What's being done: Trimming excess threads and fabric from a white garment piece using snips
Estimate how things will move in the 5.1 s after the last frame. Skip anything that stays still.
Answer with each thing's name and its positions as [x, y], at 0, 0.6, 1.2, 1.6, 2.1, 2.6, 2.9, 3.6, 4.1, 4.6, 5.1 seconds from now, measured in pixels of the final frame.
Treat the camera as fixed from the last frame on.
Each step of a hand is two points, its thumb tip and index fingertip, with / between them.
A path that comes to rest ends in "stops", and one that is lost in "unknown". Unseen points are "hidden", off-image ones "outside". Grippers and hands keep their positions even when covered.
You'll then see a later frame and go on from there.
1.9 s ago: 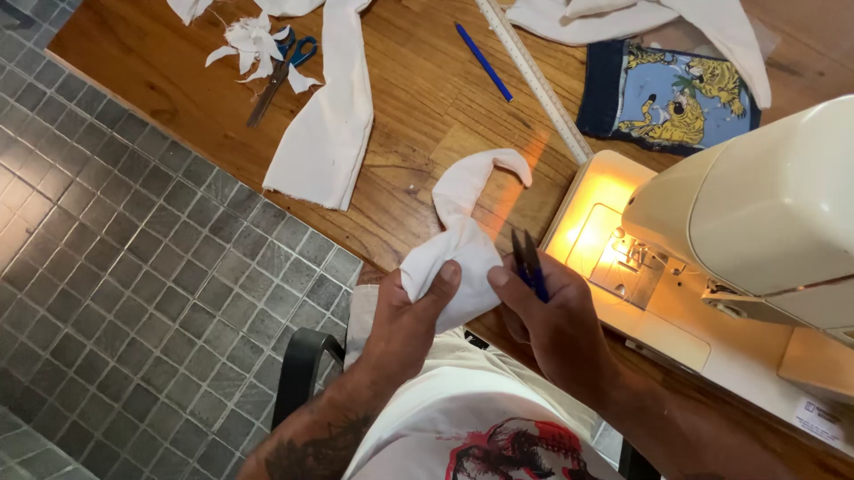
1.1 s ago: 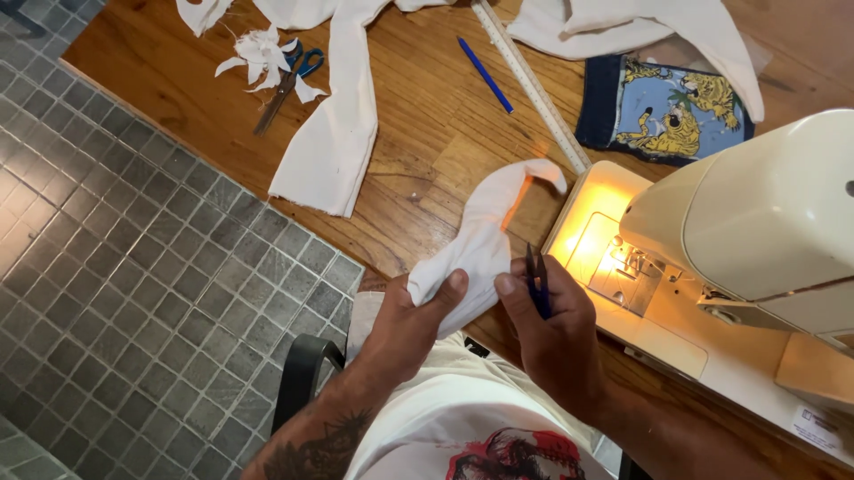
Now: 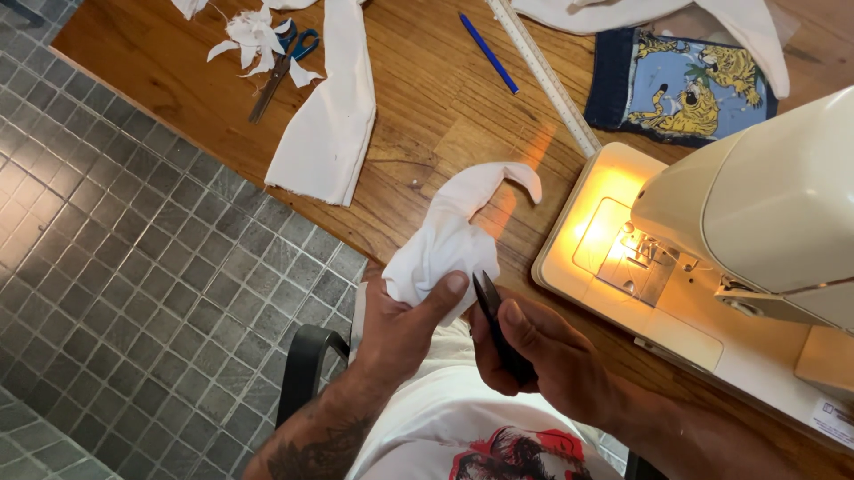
white curved fabric piece: [450, 237] [455, 238] [459, 237] [452, 240] [455, 255] [454, 272] [440, 273] [440, 271] [438, 271] [448, 270] [465, 269]
blue-handled thread snips: [499, 327] [502, 322] [503, 325] [495, 330] [509, 291] [521, 316] [518, 323] [478, 352] [477, 338] [533, 304] [556, 299]
left hand: [462, 276]/[462, 271] [472, 282]/[468, 270] [483, 280]/[477, 306] [462, 283]/[459, 273] [458, 308]/[452, 282] [457, 294]/[466, 307] [437, 311]/[422, 265] [448, 309]/[443, 312] [452, 313]/[445, 316] [463, 318]/[456, 315] [392, 315]/[425, 322]
right hand: [506, 305]/[481, 340] [502, 305]/[496, 338] [502, 308]/[500, 344] [502, 317]/[486, 350] [493, 313]/[502, 309] [488, 304]/[493, 311] [510, 328]/[511, 377] [485, 343]/[474, 381] [481, 333]/[481, 376] [494, 293]/[491, 304] [517, 287]/[516, 290]

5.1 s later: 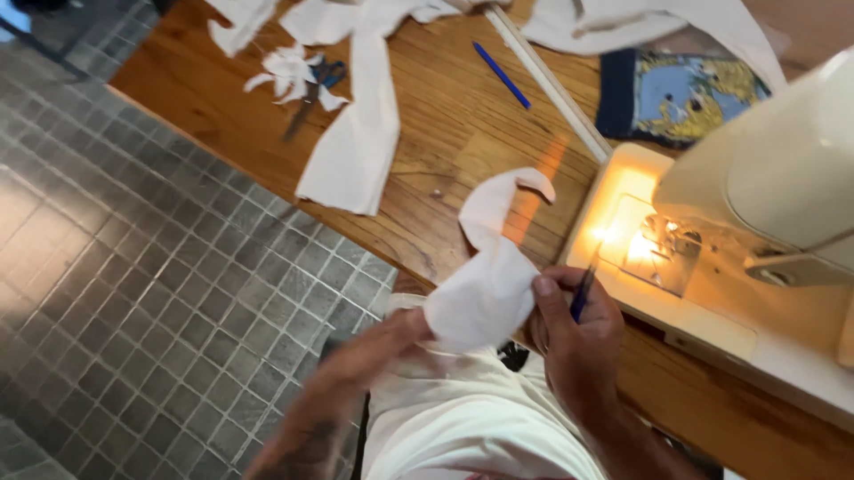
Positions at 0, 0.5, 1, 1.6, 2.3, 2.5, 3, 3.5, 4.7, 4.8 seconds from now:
white curved fabric piece: [491, 267] [492, 267] [484, 291] stops
blue-handled thread snips: [583, 289] [560, 295] [545, 320] [513, 333] [512, 329] [512, 328] [525, 345] [514, 328] [551, 311] [557, 306]
left hand: [421, 314]/[451, 326] [494, 298]/[476, 300] [473, 299]/[462, 314] [487, 304]/[471, 322] [491, 307]/[474, 327] [492, 307]/[477, 327] [492, 306]/[481, 327] [496, 308]/[482, 330] [472, 304]/[472, 313] [475, 309]/[474, 324]
right hand: [544, 279]/[543, 284] [516, 293]/[511, 298] [546, 322]/[535, 369] [519, 330]/[517, 384] [518, 330]/[527, 375] [519, 331]/[525, 380] [529, 327]/[523, 377] [521, 334]/[518, 380] [526, 303]/[515, 286] [510, 303]/[510, 303]

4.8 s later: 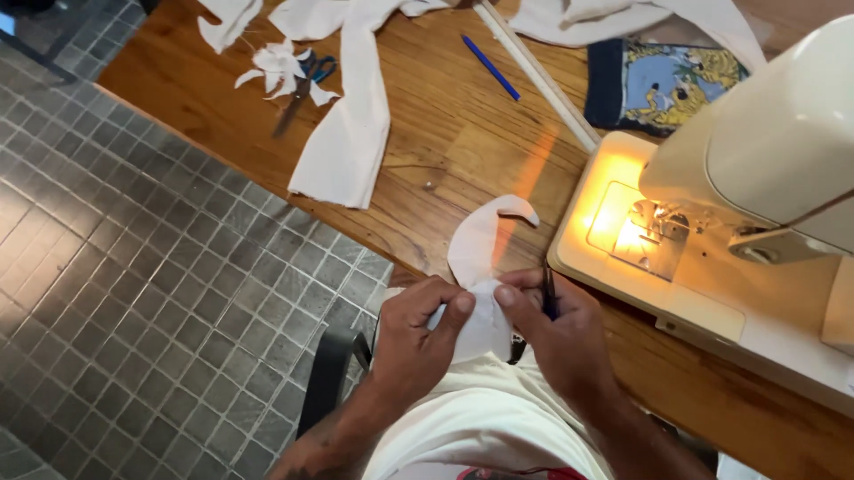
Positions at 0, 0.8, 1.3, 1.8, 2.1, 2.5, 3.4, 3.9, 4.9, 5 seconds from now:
white curved fabric piece: [478, 280] [475, 287] [462, 271] [459, 280] [454, 276] [452, 281] [456, 283] [456, 288] [458, 281] [457, 280]
blue-handled thread snips: [550, 293] [547, 335] [541, 313] [552, 324] [541, 329] [512, 345] [506, 331] [573, 325] [574, 316] [547, 347]
left hand: [468, 296]/[467, 312] [461, 280]/[437, 321] [480, 294]/[470, 242] [478, 309]/[476, 291] [475, 301]/[470, 287] [475, 297]/[469, 284] [479, 302]/[470, 286] [487, 314]/[476, 287] stops
right hand: [503, 292]/[503, 292] [500, 315]/[497, 307] [498, 308]/[498, 313] [511, 309]/[504, 298] [536, 341]/[512, 333] [525, 341]/[493, 372] [513, 333]/[520, 379] [515, 311]/[551, 325] [566, 320]/[564, 333] [552, 333]/[538, 378]

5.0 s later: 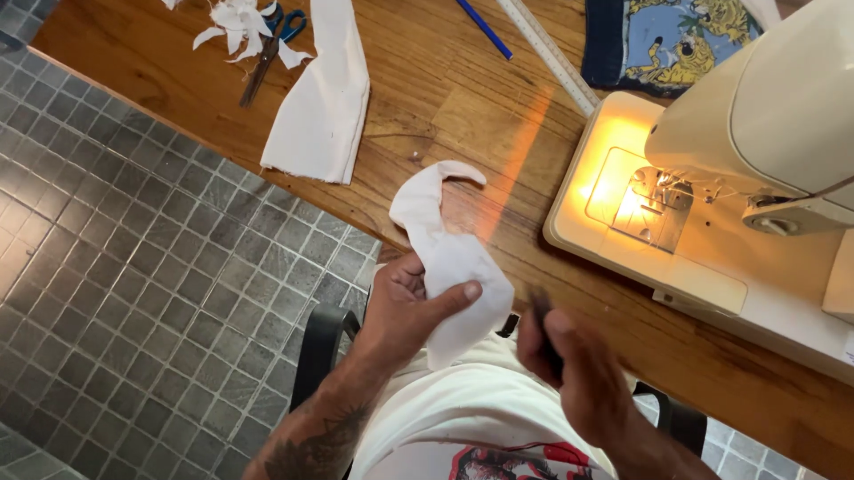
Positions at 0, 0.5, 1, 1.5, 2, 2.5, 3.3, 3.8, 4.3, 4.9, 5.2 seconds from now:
blue-handled thread snips: [544, 328] [510, 317] [507, 314] [508, 311] [510, 309] [508, 311] [506, 309] [506, 310] [512, 312] [555, 280] [533, 286]
left hand: [478, 291]/[470, 262] [478, 292]/[470, 265] [482, 295]/[472, 274] [483, 297]/[473, 275] [484, 295]/[473, 273] [486, 295]/[474, 278] [481, 294]/[468, 273] [486, 293]/[470, 276] [488, 296]/[472, 273] [490, 305]/[476, 290] [496, 305]/[472, 299]
right hand: [549, 315]/[535, 359] [515, 320]/[526, 360] [510, 318]/[527, 358] [513, 318]/[527, 354] [519, 314]/[529, 354] [516, 313]/[531, 353] [514, 312]/[528, 354] [516, 312]/[524, 352] [520, 309]/[532, 350] [539, 290]/[548, 329] [505, 285]/[499, 315]

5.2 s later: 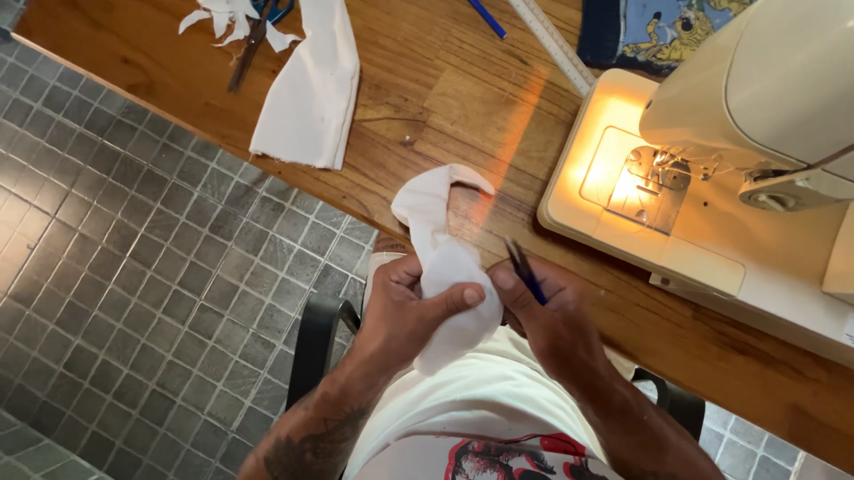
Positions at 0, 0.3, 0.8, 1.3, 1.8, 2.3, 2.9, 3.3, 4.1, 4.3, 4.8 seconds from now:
blue-handled thread snips: [526, 272] [548, 275] [537, 279] [531, 278] [535, 274] [525, 271] [526, 286] [499, 311] [491, 303] stops
left hand: [488, 291]/[464, 285] [473, 279]/[458, 290] [471, 276]/[467, 288] [484, 270]/[475, 278] [485, 286]/[481, 266] [474, 291]/[481, 271] [458, 272]/[471, 271] [464, 273]/[476, 276] [463, 277]/[463, 278] [465, 278]/[462, 284] [464, 275]/[465, 275]
right hand: [497, 271]/[491, 301] [502, 269]/[501, 271] [507, 277]/[500, 280] [496, 281]/[494, 285] [498, 275]/[501, 293] [494, 272]/[500, 293] [530, 288]/[504, 316] [506, 312]/[506, 356] [499, 307]/[501, 349] stops

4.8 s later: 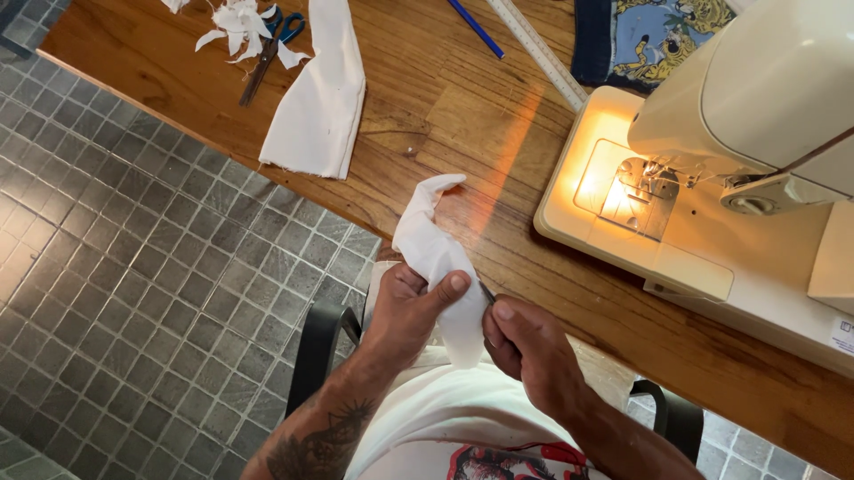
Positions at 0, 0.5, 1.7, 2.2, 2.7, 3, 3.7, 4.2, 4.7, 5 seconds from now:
blue-handled thread snips: [491, 300] [498, 306] [492, 300] [531, 283] [528, 282] [531, 296] [496, 315] [493, 309] [486, 300] [496, 312]
left hand: [465, 278]/[465, 279] [467, 278]/[466, 284] [467, 281]/[462, 289] [474, 284]/[465, 281] [479, 292]/[467, 287] [479, 277]/[478, 285] [465, 287]/[457, 298] [468, 286]/[464, 294] [465, 285]/[462, 302] [467, 281]/[466, 293]
right hand: [497, 305]/[504, 348] [503, 302]/[508, 348] [500, 303]/[505, 346] [504, 288]/[500, 303] [491, 285]/[490, 281] [504, 287]/[496, 291] [509, 313]/[513, 365] [506, 304]/[512, 356] [497, 303]/[507, 355] [507, 298]/[508, 343]

